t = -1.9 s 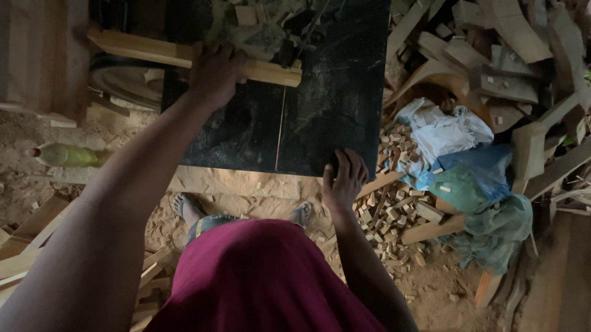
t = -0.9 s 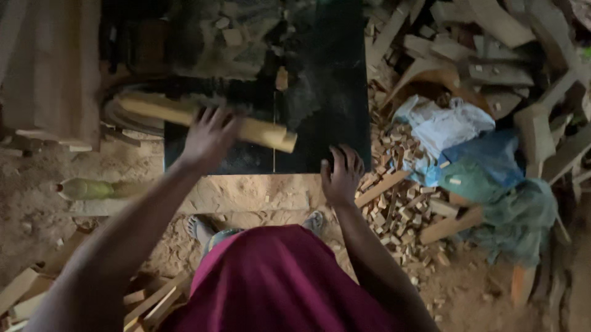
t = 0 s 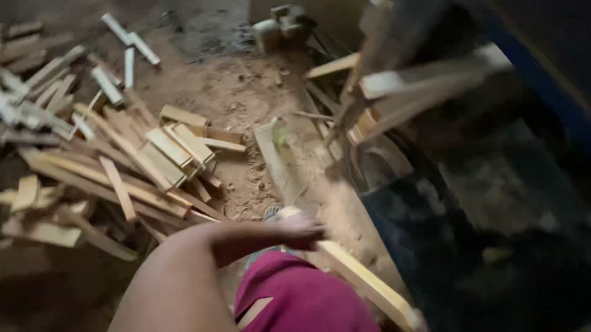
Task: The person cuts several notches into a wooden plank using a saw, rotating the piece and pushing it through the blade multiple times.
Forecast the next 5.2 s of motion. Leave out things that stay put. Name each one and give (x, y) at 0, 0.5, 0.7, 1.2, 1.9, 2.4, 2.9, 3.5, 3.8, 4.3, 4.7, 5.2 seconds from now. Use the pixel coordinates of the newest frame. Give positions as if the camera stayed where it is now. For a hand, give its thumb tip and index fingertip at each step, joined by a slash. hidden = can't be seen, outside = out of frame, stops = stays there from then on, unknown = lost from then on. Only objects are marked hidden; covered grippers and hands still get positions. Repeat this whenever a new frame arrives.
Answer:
long wooden plank: (432, 72) (432, 72) (432, 72) (378, 26) (322, 204) (335, 208) (400, 216) (437, 251) (475, 253) (491, 254) stops
left hand: (314, 249)/(323, 238) (200, 158)/(189, 147) (232, 92)/(220, 75) (367, 53)/(344, 29) (246, 225)/(252, 233) (253, 203)/(265, 178) (349, 183)/(357, 164) (383, 196)/(392, 180) (427, 194)/(436, 180) (444, 193)/(452, 177) stops
right hand: (403, 234)/(424, 227) (441, 241)/(457, 240) (438, 265)/(451, 265) (382, 286)/(385, 286) (351, 284)/(356, 284) (381, 264)/(385, 260) (438, 274)/(446, 270) (443, 264)/(474, 260) (478, 256)/(509, 256) (496, 256)/(526, 257) stops

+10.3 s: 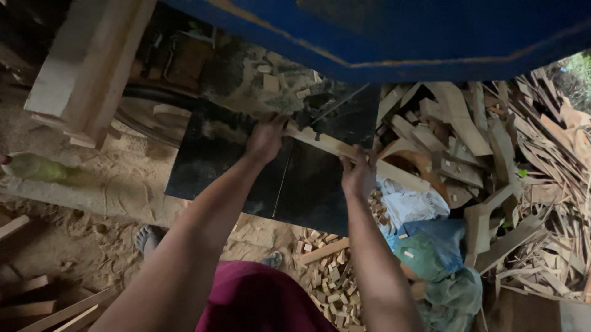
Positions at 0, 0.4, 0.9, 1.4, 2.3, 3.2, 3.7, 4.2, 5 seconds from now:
long wooden plank: (349, 153) (364, 161) (371, 177) (397, 211) (332, 202) (319, 178) (324, 146) (327, 142) (325, 140)
short wooden offcut: hidden (278, 120) (239, 179) (312, 273) hidden hidden hidden hidden hidden
left hand: (279, 131)/(286, 118) (278, 127)/(282, 116) (242, 185)/(236, 174) (307, 294)/(321, 277) (258, 246)/(269, 221) (252, 179)/(251, 163) (262, 150)/(261, 132) (265, 146)/(263, 129) (266, 144)/(264, 128)
right hand: (342, 157)/(355, 146) (342, 155)/(357, 145) (366, 149)/(382, 162) (412, 184)/(412, 196) (354, 188)/(381, 188) (307, 183)/(326, 165) (311, 151)/(329, 134) (314, 148)/(332, 130) (315, 146)/(331, 129)

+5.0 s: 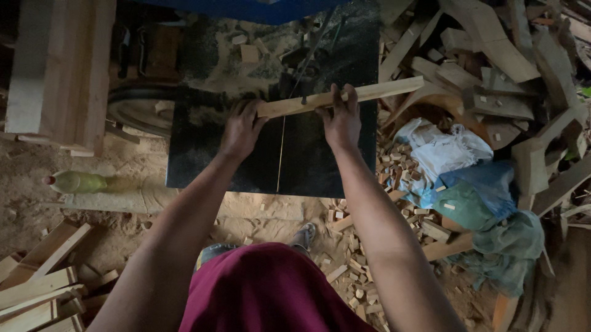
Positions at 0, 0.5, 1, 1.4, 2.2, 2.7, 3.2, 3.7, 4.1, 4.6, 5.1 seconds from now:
long wooden plank: (328, 100) (328, 100) (324, 99) (324, 99) (322, 99) (337, 99) (336, 96) (377, 113) (390, 133) (323, 201) (302, 205)
short wooden offcut: hidden hidden hidden hidden hidden hidden hidden (201, 145) (306, 195) hidden hidden
left hand: (266, 116)/(260, 100) (265, 117)/(260, 100) (260, 116)/(257, 99) (262, 113)/(259, 91) (261, 110)/(258, 92) (258, 113)/(254, 101) (264, 106)/(256, 95) (195, 153)/(186, 147) (296, 214)/(299, 196) (290, 246)/(288, 223) (310, 217)/(300, 213)
right hand: (320, 109)/(334, 86) (319, 109)/(333, 86) (319, 108)/(330, 88) (319, 108)/(331, 90) (319, 108)/(331, 89) (327, 105)/(340, 86) (326, 103)/(338, 87) (346, 132)/(351, 118) (331, 184)/(340, 166) (326, 254)/(338, 225) (300, 266)/(318, 234)

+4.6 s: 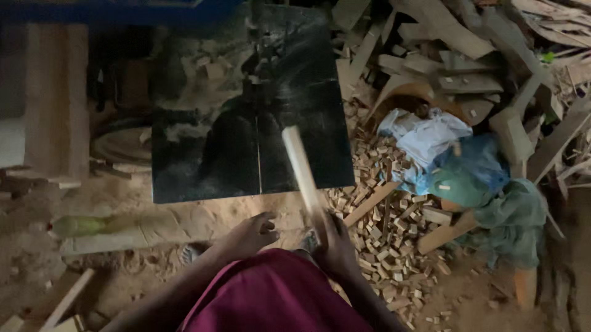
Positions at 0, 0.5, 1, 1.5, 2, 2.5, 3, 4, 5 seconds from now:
long wooden plank: (307, 189) (288, 195) (289, 196) (287, 184) (285, 180) stops
left hand: (280, 231)/(278, 213) (296, 205)/(289, 205) (295, 188)/(283, 162) (291, 177)/(274, 143) (288, 173)/(271, 139) stops
right hand: (317, 239)/(324, 209) (292, 251)/(307, 219) (291, 245)/(284, 255) (291, 228)/(284, 236) (290, 218)/(283, 229) (288, 215)/(283, 229) stops

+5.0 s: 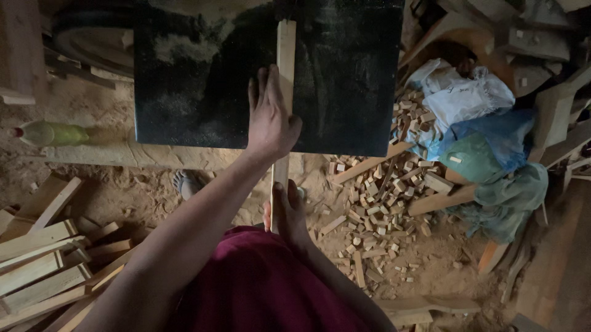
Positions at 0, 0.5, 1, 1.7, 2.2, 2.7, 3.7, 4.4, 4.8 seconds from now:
long wooden plank: (282, 127) (280, 129) (276, 124) (273, 126) (271, 127) (271, 125) (269, 125) (269, 124) (265, 132)
right hand: (280, 179)/(273, 191) (275, 180)/(268, 186) (269, 177)/(263, 183) (263, 180)/(254, 182) (243, 208)/(256, 185) (257, 182)/(249, 180) (257, 175)/(248, 171) (256, 174)/(249, 173) (237, 233)/(249, 196)

